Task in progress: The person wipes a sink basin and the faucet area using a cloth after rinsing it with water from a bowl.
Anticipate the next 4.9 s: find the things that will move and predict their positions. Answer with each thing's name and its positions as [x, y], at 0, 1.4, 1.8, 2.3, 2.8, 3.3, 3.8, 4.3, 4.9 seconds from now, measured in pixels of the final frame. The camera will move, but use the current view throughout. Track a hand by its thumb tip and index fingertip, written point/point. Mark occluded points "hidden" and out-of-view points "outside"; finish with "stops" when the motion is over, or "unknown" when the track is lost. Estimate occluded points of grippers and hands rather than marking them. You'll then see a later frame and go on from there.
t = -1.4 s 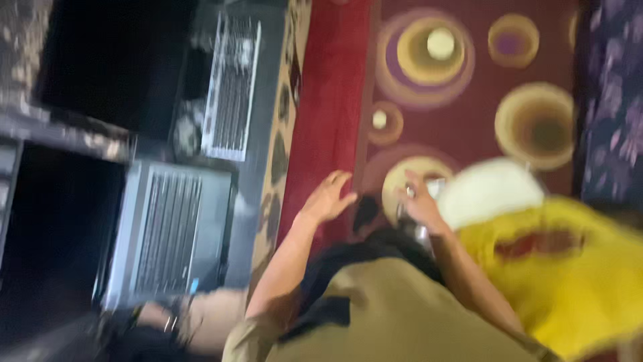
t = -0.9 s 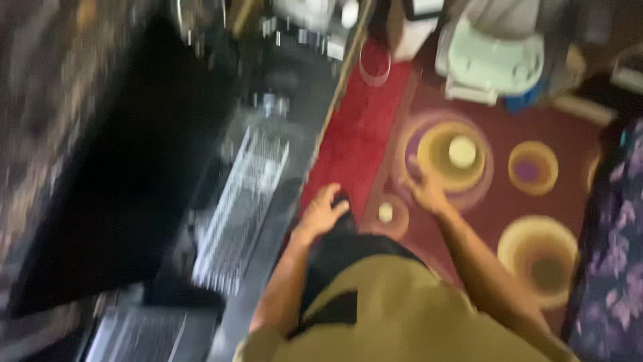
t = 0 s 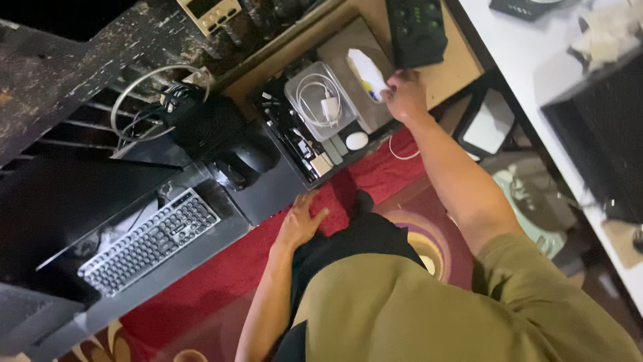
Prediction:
white wiping cloth: [368, 74] [354, 87] [252, 262] outside outside outside outside outside outside
left hand: [328, 211]/[316, 190] [323, 197]/[311, 185] [253, 259]/[215, 239] outside outside outside outside outside outside
right hand: [380, 88]/[391, 75] [378, 79]/[383, 66] [276, 230]/[267, 232] outside outside outside outside outside outside

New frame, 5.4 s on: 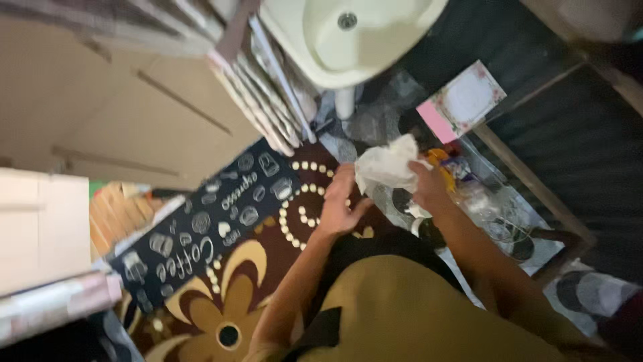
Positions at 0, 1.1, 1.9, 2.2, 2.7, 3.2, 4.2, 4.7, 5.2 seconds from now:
white wiping cloth: [388, 165] outside outside outside outside outside outside outside outside
left hand: [370, 199]/[355, 163] [302, 34]/[269, 22] [302, 33]/[272, 17] [302, 34]/[271, 16] [302, 32]/[271, 18] [302, 32]/[272, 18] [303, 32]/[280, 14] stops
right hand: [405, 170]/[410, 153] outside outside outside outside outside outside outside outside

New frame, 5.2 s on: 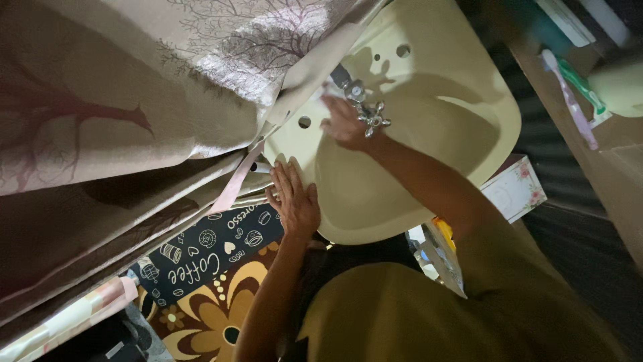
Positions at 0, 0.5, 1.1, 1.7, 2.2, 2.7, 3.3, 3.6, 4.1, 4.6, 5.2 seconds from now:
white wiping cloth: [331, 95] [318, 119] [300, 182] [274, 155] [313, 227] [301, 177] [435, 199] [370, 228] [388, 218] [393, 235] [365, 239]
left hand: [313, 187]/[289, 163] [312, 188]/[288, 164] [291, 199]/[266, 175] [268, 209]/[259, 183] [267, 207]/[259, 180] [281, 220]/[273, 193] [347, 247]/[342, 215] [341, 234]/[341, 208] [351, 246]/[346, 212] [362, 244]/[359, 200] [342, 256]/[360, 230]
right hand: [322, 129]/[330, 99] [306, 130]/[309, 109] [313, 218]/[302, 203] [271, 179]/[267, 155] [323, 256]/[316, 232] [292, 211]/[290, 194] [410, 232]/[421, 207] [329, 260]/[344, 235] [357, 248]/[373, 225] [351, 251]/[370, 228] [380, 238]/[386, 240]

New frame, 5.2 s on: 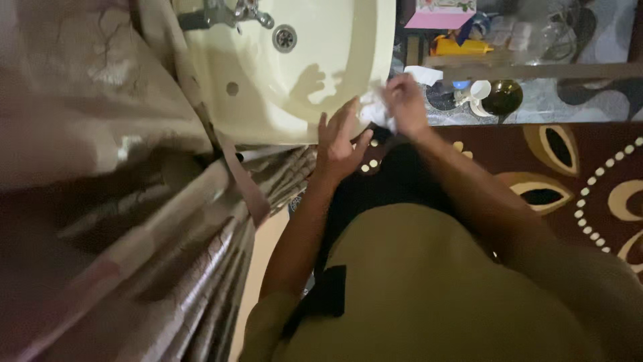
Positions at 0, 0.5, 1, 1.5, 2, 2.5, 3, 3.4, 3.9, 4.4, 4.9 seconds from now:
white wiping cloth: [376, 108] [382, 87] [380, 102] [384, 93] [383, 110] [387, 90] [392, 66] [397, 43] [392, 16] outside outside
left hand: [370, 132]/[354, 98] [367, 127]/[343, 96] [369, 136]/[345, 101] [369, 134]/[344, 104] [371, 136]/[342, 102] [354, 115]/[326, 88] [349, 109]/[321, 88] [351, 118]/[326, 91] [350, 115]/[325, 87] [327, 92]/[299, 72] [327, 87]/[299, 72]
right hand: [383, 90]/[390, 87] [381, 68]/[398, 70] [381, 80]/[398, 84] [382, 62]/[401, 65] [372, 94]/[399, 86] unknown

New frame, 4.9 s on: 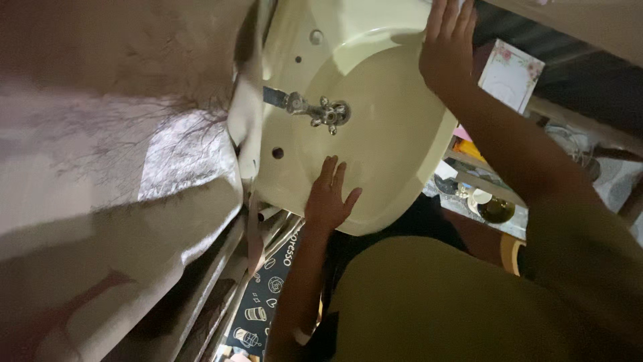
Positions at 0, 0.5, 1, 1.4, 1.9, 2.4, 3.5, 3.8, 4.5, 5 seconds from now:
white wiping cloth: [432, 30] outside [309, 14] outside [293, 43] outside [290, 30] [280, 45] [370, 62] [342, 77]
left hand: [359, 189]/[340, 163] [358, 190]/[341, 164] [356, 187]/[338, 164] [352, 185]/[335, 163] [337, 181]/[325, 168] [334, 181]/[320, 169] [331, 180]/[316, 168] [332, 178]/[317, 165] [328, 179]/[314, 167] [309, 185]/[292, 175]
right hand: [426, 45]/[443, 7] [380, 42]/[375, 3] [329, 60]/[301, 14] outside [295, 67]/[292, 46] [331, 7]/outside [306, 7]/outside [299, 47]/[280, 18] [380, 72]/[363, 59] [342, 71]/[348, 61]

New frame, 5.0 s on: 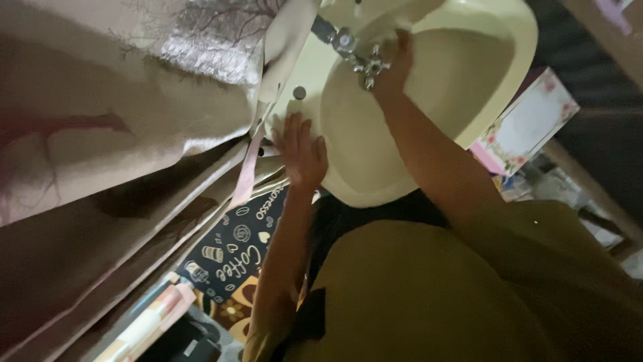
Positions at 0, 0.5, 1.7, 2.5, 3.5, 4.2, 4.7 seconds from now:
white wiping cloth: [389, 45] [319, 116] [355, 165] [351, 94] [380, 122] [395, 57] [412, 123]
right hand: [391, 38]/[401, 31] [328, 121]/[327, 113] [347, 180]/[358, 175] [344, 119]/[351, 104] [378, 145]/[381, 118] [387, 92]/[379, 62] [392, 139]/[428, 118]

